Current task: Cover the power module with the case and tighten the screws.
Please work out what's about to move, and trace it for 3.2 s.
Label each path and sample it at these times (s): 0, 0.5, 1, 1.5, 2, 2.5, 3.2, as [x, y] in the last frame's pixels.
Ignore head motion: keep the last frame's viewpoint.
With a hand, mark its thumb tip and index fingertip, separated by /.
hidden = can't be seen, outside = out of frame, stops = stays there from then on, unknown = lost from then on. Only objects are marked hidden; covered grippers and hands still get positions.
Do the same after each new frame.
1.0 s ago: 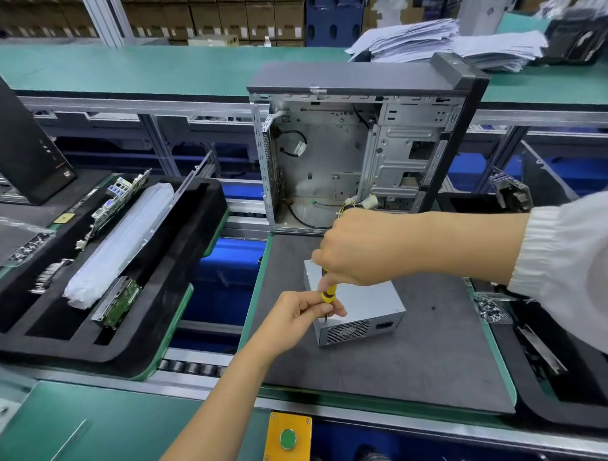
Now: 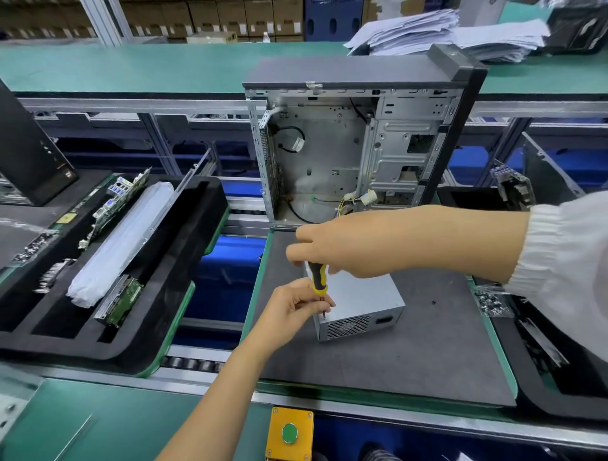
yellow and black screwdriver: [320, 286] [322, 288] [321, 295] [315, 264] [364, 369] [344, 442] [276, 438]
left hand: [326, 304]/[335, 304] [333, 304]/[327, 302] [330, 305]/[335, 295] [300, 268]/[318, 253] [305, 352]/[306, 329] [300, 434]/[282, 447] [244, 444]/outside
right hand: [325, 261]/[306, 252] [298, 263]/[327, 246] [301, 272]/[318, 256] [326, 262]/[330, 254] [356, 367]/[374, 380] [328, 445]/outside [284, 447]/[288, 446]

